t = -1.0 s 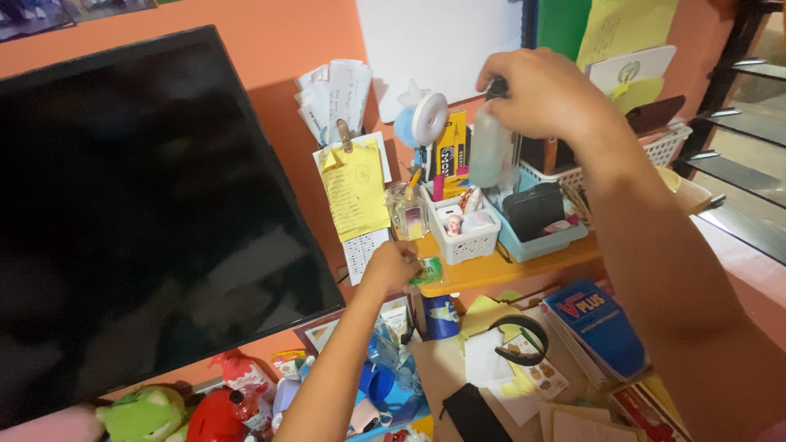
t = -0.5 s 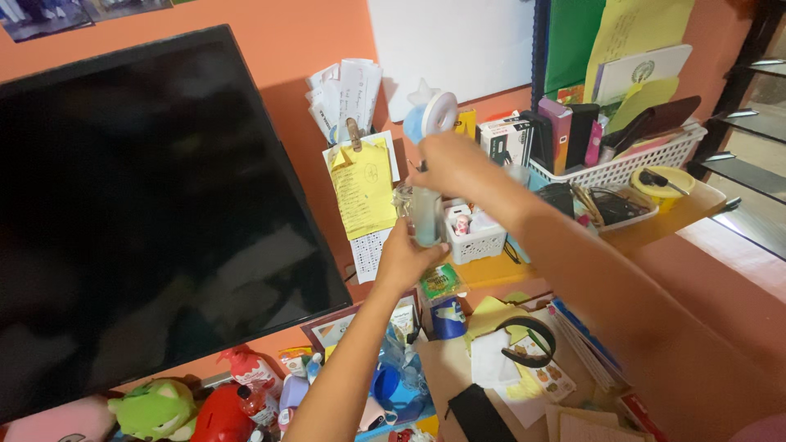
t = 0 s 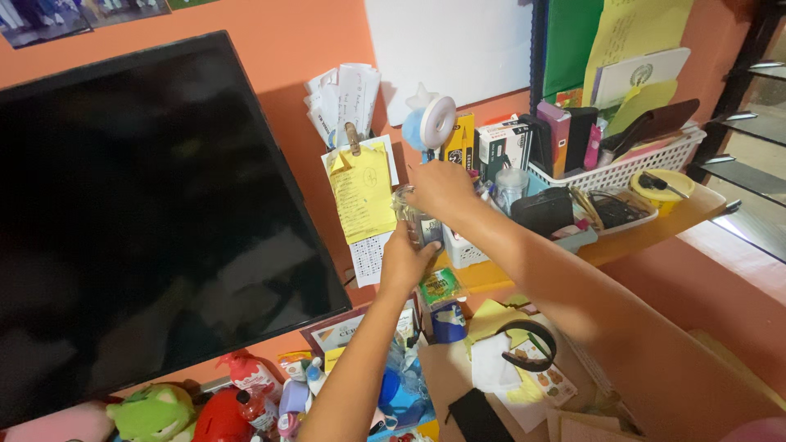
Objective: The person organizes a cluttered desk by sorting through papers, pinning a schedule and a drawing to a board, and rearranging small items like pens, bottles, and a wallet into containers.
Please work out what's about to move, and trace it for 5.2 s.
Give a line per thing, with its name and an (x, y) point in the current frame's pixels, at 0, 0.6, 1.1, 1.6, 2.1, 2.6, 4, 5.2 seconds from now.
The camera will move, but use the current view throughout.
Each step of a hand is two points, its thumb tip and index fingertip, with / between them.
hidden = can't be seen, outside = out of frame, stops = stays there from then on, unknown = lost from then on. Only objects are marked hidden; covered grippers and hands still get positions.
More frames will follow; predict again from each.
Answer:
clear spray bottle with black cap: (426, 226) (432, 222) (444, 220) (456, 217) stops
black zip wallet: (543, 211) (543, 211) (540, 219) (576, 159) (580, 154) (572, 161) (539, 170) (559, 192)
left hand: (439, 247)/(415, 233) (433, 244)/(414, 232) (445, 217)/(432, 203) (516, 206)/(511, 202) (531, 211)/(533, 209) (514, 207)/(507, 199) (530, 234)/(543, 220) (514, 236)/(513, 227)
right hand: (410, 200)/(428, 190) (432, 203)/(437, 185) (548, 219)/(530, 193) (583, 156)/(582, 129) (578, 155)/(587, 134) (567, 155)/(583, 133) (546, 158)/(555, 133) (565, 181)/(573, 152)

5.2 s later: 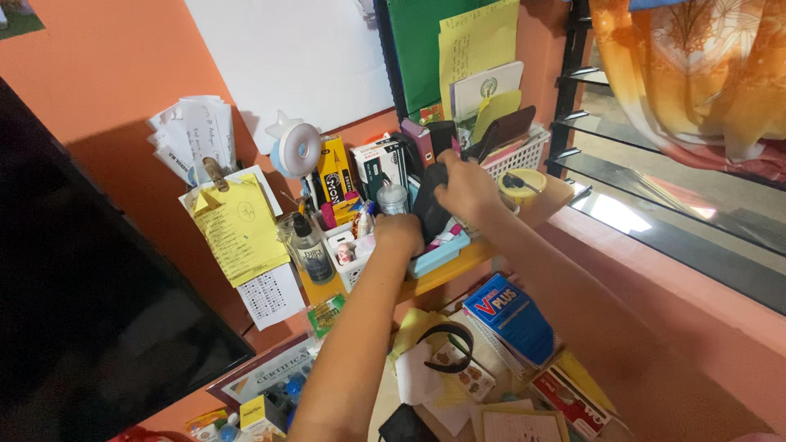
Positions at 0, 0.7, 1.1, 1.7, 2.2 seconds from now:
black zip wallet: (432, 200) (420, 216) (419, 218) (410, 224) (413, 239)
small clear plastic jar: (392, 200) (398, 194) (398, 199) (386, 168) (389, 204)
left hand: (410, 246)/(410, 237) (400, 186)/(391, 183) (385, 178)/(386, 178) (373, 154)/(376, 153) (370, 217)/(369, 211)
right hand: (441, 188)/(443, 159) (423, 205)/(429, 184) (426, 217)/(429, 189) (401, 224)/(400, 195) (385, 213)/(383, 193)

